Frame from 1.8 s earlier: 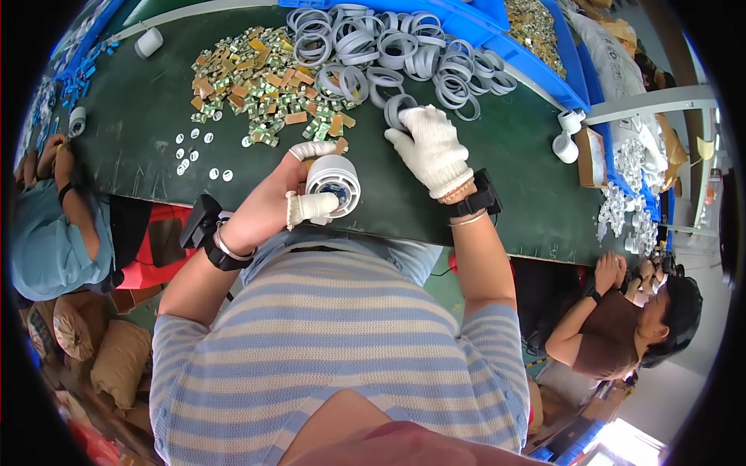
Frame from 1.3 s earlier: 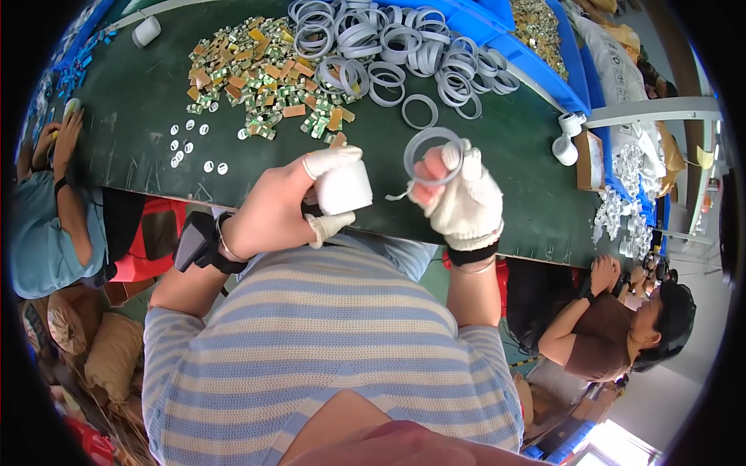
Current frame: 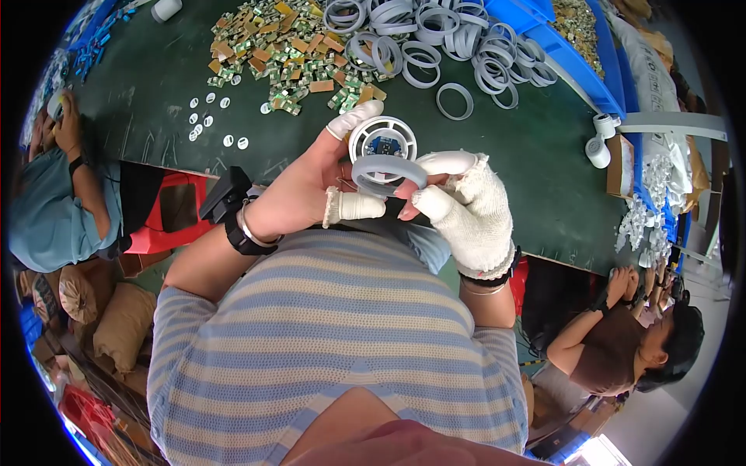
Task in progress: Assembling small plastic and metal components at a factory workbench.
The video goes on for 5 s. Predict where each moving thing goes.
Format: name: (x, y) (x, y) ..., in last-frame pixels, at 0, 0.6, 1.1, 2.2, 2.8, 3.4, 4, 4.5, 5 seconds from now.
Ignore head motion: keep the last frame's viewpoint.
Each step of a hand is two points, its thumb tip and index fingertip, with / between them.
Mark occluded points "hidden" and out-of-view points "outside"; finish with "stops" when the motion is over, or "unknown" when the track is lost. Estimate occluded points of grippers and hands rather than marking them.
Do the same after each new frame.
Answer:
white cylindrical plastic housing: (382, 146) (378, 150) (379, 196) (455, 154) (434, 150) (385, 193) (390, 201) stops
gray plastic ring: (388, 176) (387, 180) (386, 191) (459, 143) (447, 142) hidden hidden hidden hidden
small green circuit board: hidden hidden hidden (353, 121) (367, 145) (383, 163) (379, 177) stops
left hand: (378, 214)/(373, 103) (374, 213)/(373, 111) (394, 234)/(420, 173) (351, 131)/(351, 110) (362, 155)/(368, 136) (370, 176)/(381, 155) (366, 187)/(373, 166) (366, 194)/(371, 173) (362, 187)/(368, 167)
right hand: (416, 201)/(412, 169) (413, 199)/(411, 163) (376, 196)/(397, 146) (418, 180)/(423, 175) (431, 170)/(433, 165) (400, 175)/(403, 164) (395, 187)/(398, 174) (395, 194)/(397, 183) (391, 189)/(395, 177)

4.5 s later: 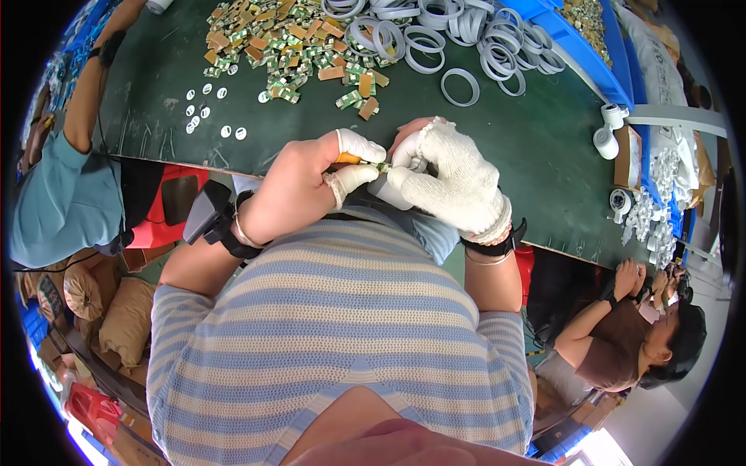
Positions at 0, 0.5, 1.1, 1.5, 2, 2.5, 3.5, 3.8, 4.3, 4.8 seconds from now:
white cylindrical plastic housing: (394, 191) (392, 190) (398, 194) (390, 193) (388, 195) (387, 192) (382, 193) (384, 191) (380, 192) (377, 199)
right hand: (399, 183)/(401, 170) (395, 177)/(399, 165) (401, 188)/(403, 176) (395, 183)/(399, 166) (393, 184)/(395, 171) (392, 174)/(392, 163) (394, 171)/(395, 160) (392, 172)/(392, 158) (388, 175)/(391, 163) (384, 178)/(390, 166)

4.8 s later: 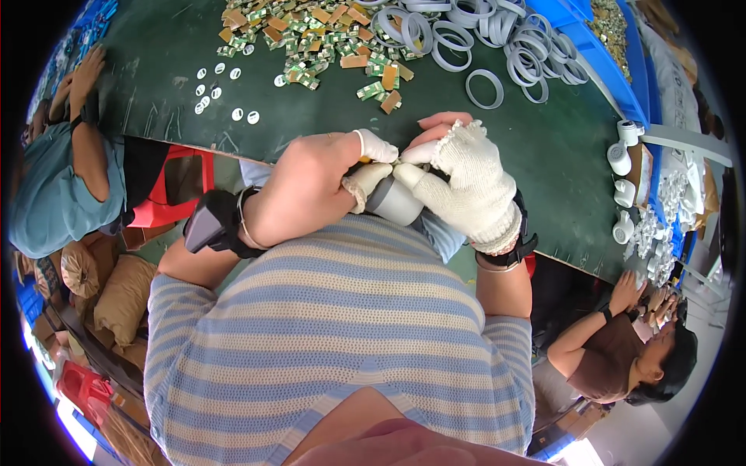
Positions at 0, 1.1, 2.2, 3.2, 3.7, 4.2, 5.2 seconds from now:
white cylindrical plastic housing: (396, 202) (160, 59) (169, 7) (169, 7) (169, 7) (169, 7) hidden
gray plastic ring: (380, 196) (147, 73) (161, 17) (161, 17) (161, 17) (161, 17) hidden
white cylindrical plastic housing: (619, 158) (633, 167) (381, 104) (408, 132) (403, 141) (411, 184) (435, 181)
gray plastic ring: (484, 89) (484, 89) (486, 88) (409, 168) (403, 162) (417, 181) hidden
left hand: (374, 172)/(382, 153) (133, 55)/(134, 35) (369, 109)/(367, 55) (392, 199)/(394, 85) (395, 198)/(397, 97) (422, 222)/(445, 144) (396, 149)/(406, 127)
right hand: (402, 177)/(409, 166) (604, 116)/(611, 117) (487, 115)/(487, 100) (444, 178)/(431, 150) (426, 160)/(423, 134) (404, 163)/(425, 137) (441, 166)/(443, 159)

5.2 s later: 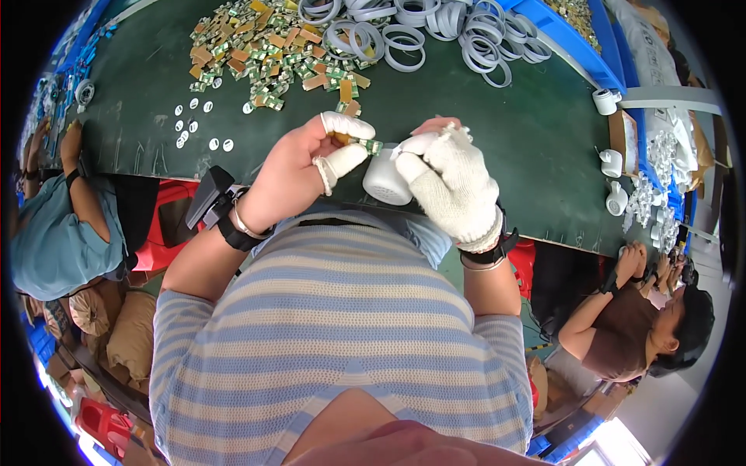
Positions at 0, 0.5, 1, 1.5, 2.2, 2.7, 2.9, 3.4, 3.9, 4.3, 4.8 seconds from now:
white cylindrical plastic housing: (388, 177) (378, 180) (378, 175) (362, 166) (373, 163) (381, 168) (379, 165) (377, 169) (374, 165) (351, 167) (219, 127)
small green circuit board: (368, 146) (363, 166) (361, 169) (358, 178) (358, 174) (362, 182) (359, 178) (358, 182) (358, 175) (356, 185) hidden
left hand: (359, 154)/(367, 132) (357, 183)/(363, 157) (347, 184)/(352, 164) (342, 185)/(346, 169) (344, 188)/(348, 166) (351, 189)/(358, 172) (347, 186)/(353, 169) (348, 184)/(356, 170) (344, 186)/(349, 168) (345, 191)/(347, 178) (153, 111)/(154, 92)
right hand: (403, 164)/(404, 157) (387, 176)/(390, 166) (380, 177)/(380, 166) (369, 185)/(372, 174) (378, 175)/(380, 167) (379, 188)/(380, 173) (377, 187)/(380, 173) (374, 193)/(378, 178) (372, 188)/(376, 173) (366, 190)/(369, 180) (413, 168)/(417, 132)

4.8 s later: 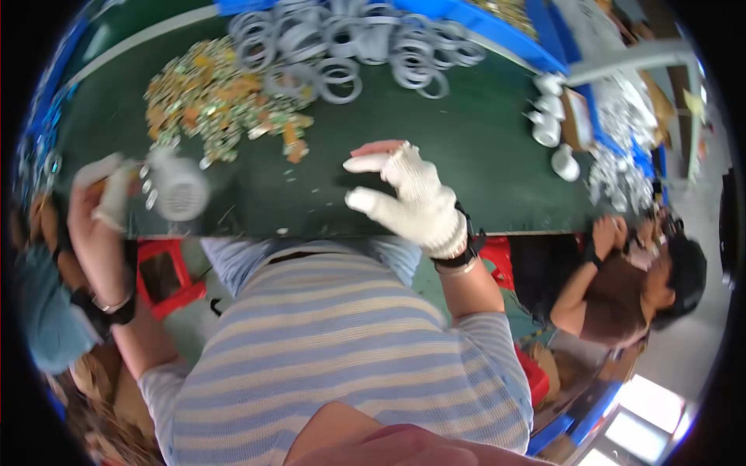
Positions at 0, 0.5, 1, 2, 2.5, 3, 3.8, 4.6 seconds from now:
white cylindrical plastic housing: (181, 190) (79, 92) (79, 92) hidden hidden hidden hidden hidden
white cylindrical plastic housing: (565, 164) (565, 164) (552, 140) (269, 177) (282, 191) (286, 167) (298, 193) (378, 160)
gray plastic ring: (339, 87) (339, 87) (339, 87) (338, 84) (326, 177) (299, 195) (305, 202) (383, 155)
white cylindrical plastic housing: (545, 130) (542, 130) (459, 79) stops
white cylindrical plastic housing: (550, 107) (547, 109) (479, 71) stops
left hand: (121, 181)/(118, 162) (189, 162)/(174, 126) (237, 188)/(228, 157) (254, 175)/(273, 144) (289, 221)/(310, 175) (278, 218)/(284, 131) (318, 237)/(300, 153) (281, 160)/(308, 141)
right hand: (360, 198)/(358, 164) (536, 106)/(549, 100) (557, 130)/(561, 134) (344, 89)/(344, 78) (354, 203)/(339, 188) (338, 203)/(331, 177) (324, 205)/(329, 157) (373, 125)/(389, 115)

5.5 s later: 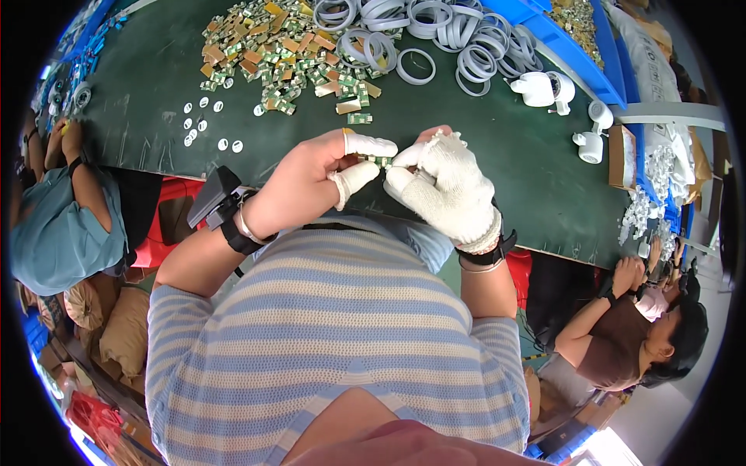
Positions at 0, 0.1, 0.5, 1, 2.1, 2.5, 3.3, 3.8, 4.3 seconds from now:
white cylindrical plastic housing: (424, 175) (425, 175) (423, 181) (405, 170) (118, 50) stops
gray plastic ring: hidden hidden hidden (400, 163) (112, 59) stops
small green circuit board: (378, 161) (378, 166) (378, 177) (377, 186) hidden hidden hidden hidden hidden
white cylindrical plastic housing: (535, 89) (535, 89) (535, 89) (535, 89) (392, 129) (345, 150) (366, 167) (369, 177) (357, 151)
gray plastic ring: (415, 66) (415, 66) (415, 66) (415, 66) (415, 66) (432, 87) (415, 168) (413, 194) (397, 147)
left hand: (368, 171)/(385, 145) (367, 177)/(384, 153) (368, 184)/(374, 168) (367, 191)/(372, 176) (316, 111)/(359, 106) (346, 164)/(347, 109) (338, 191)/(383, 161) (341, 200)/(393, 164) (329, 185)/(376, 146)
right hand: (398, 174)/(402, 168) (395, 175)/(402, 171) (393, 186)/(399, 180) (393, 190)/(396, 182) (394, 161)/(421, 87) (430, 93)/(436, 63) (453, 130)/(424, 121) (424, 179)/(430, 181) (403, 200)/(416, 150)

